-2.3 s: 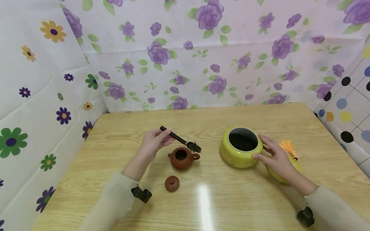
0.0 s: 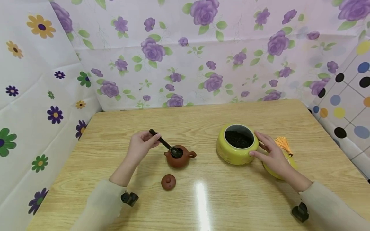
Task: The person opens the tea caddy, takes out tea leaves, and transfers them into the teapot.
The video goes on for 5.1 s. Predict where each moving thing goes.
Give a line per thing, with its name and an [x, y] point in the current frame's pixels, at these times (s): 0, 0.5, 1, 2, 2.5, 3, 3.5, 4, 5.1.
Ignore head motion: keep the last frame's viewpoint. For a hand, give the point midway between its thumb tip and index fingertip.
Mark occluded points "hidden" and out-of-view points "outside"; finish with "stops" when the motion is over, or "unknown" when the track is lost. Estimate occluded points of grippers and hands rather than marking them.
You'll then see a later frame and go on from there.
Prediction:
dark tea scoop: [165, 143] [169, 143] [166, 140] [190, 134] [204, 129] [218, 129] [228, 130] [233, 133] [227, 131]
left hand: [159, 134] [166, 135] [161, 131] [179, 125] [194, 120] [211, 121] [227, 128] [231, 135] [225, 129]

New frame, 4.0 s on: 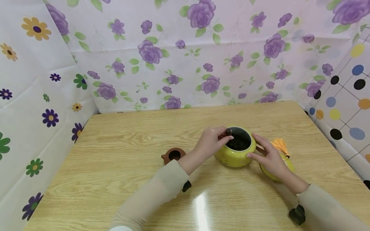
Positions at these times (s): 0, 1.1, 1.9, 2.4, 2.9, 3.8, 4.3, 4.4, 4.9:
dark tea scoop: [230, 135] [224, 133] [223, 136] [223, 135] [222, 134] [219, 131] [216, 129] [215, 129] [210, 128]
left hand: [228, 137] [222, 131] [218, 129] [216, 127] [213, 125] [210, 122] [205, 121] [204, 120] [199, 119]

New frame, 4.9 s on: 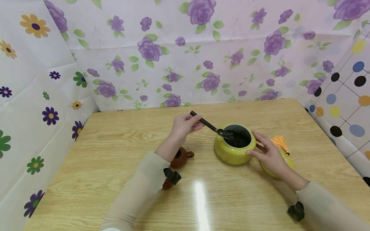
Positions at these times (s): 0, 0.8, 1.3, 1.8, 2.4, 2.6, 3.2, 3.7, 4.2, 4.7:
dark tea scoop: [210, 126] [199, 129] [187, 132] [173, 136] [158, 139] [156, 140] [159, 144] [162, 144] [156, 140] [148, 140]
left hand: [199, 117] [188, 120] [176, 123] [163, 127] [148, 131] [147, 132] [152, 134] [156, 134] [150, 130] [140, 129]

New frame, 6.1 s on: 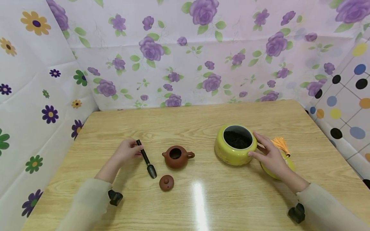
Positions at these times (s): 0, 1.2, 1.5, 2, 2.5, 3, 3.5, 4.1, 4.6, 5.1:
left hand: [143, 145] [145, 148] [145, 148] [143, 145] [143, 139] [150, 148] [159, 160] [165, 172] [169, 177] [169, 179]
right hand: [247, 141] [246, 141] [246, 142] [244, 140] [233, 138] [217, 141] [202, 147] [189, 149] [183, 151] [180, 153]

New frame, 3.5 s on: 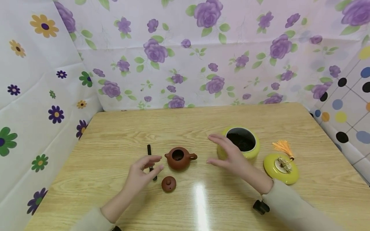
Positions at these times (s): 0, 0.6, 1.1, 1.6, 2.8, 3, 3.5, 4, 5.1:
brown clay teapot lid: [169, 184] [169, 184] [169, 184] [169, 184] [168, 182] [167, 180] [168, 173] [171, 164] [178, 154]
left hand: [161, 161] [168, 173] [171, 178] [171, 181] [169, 178] [168, 176] [168, 170] [171, 161] [178, 150]
right hand: [205, 148] [192, 150] [186, 153] [183, 155] stops

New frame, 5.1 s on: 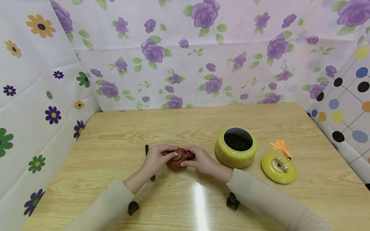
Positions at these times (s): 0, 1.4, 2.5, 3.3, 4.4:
left hand: [176, 150] [176, 148] [193, 137] [214, 138] [222, 140]
right hand: [178, 155] [182, 149] [216, 141] [243, 146] [268, 157]

